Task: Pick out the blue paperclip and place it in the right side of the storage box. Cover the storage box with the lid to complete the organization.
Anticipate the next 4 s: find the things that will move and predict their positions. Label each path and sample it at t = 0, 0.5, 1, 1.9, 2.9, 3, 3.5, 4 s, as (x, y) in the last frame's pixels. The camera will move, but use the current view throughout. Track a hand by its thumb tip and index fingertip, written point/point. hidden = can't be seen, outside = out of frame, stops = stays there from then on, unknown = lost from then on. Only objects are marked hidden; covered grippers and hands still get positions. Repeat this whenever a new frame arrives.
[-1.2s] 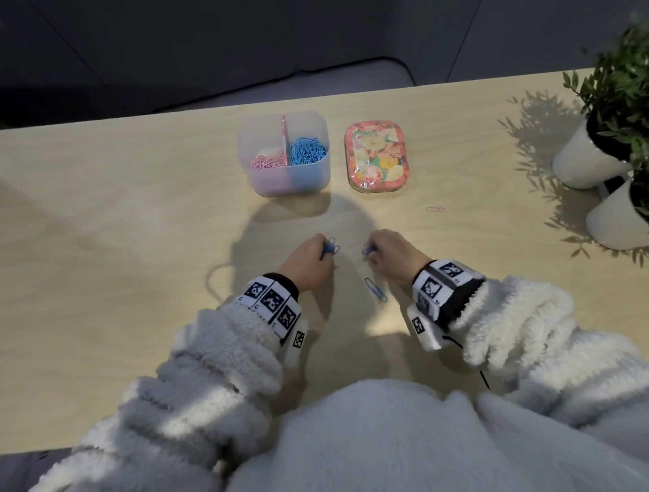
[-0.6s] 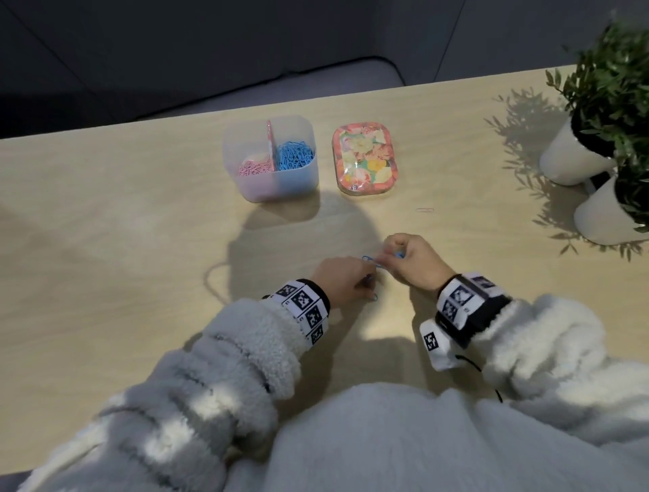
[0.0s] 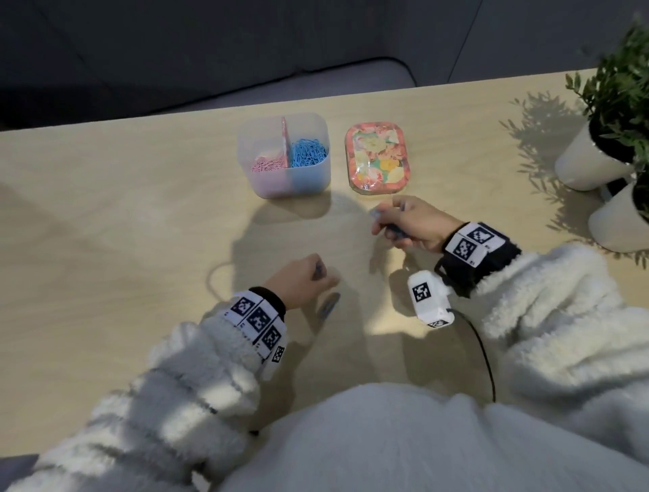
translucent divided storage box: (285, 156) (285, 156) (285, 156) (303, 199) (307, 205) (307, 205) (310, 211) (309, 213)
pink floral lid: (377, 157) (377, 157) (377, 157) (377, 157) (371, 158) (377, 156) (318, 179) (306, 189)
left hand: (335, 277)/(323, 278) (326, 251)/(322, 256) (310, 130)/(304, 130) (267, 211)/(262, 193) (271, 212)/(264, 194) (272, 209)/(262, 192) (261, 172)/(262, 181) (267, 175)/(268, 173)
right hand: (377, 217)/(376, 223) (293, 91)/(304, 118) (442, 170)/(434, 171) (371, 184)/(365, 181) (362, 193)/(410, 152) (379, 177)/(417, 139) (350, 154)/(353, 143) (335, 175)/(348, 168)

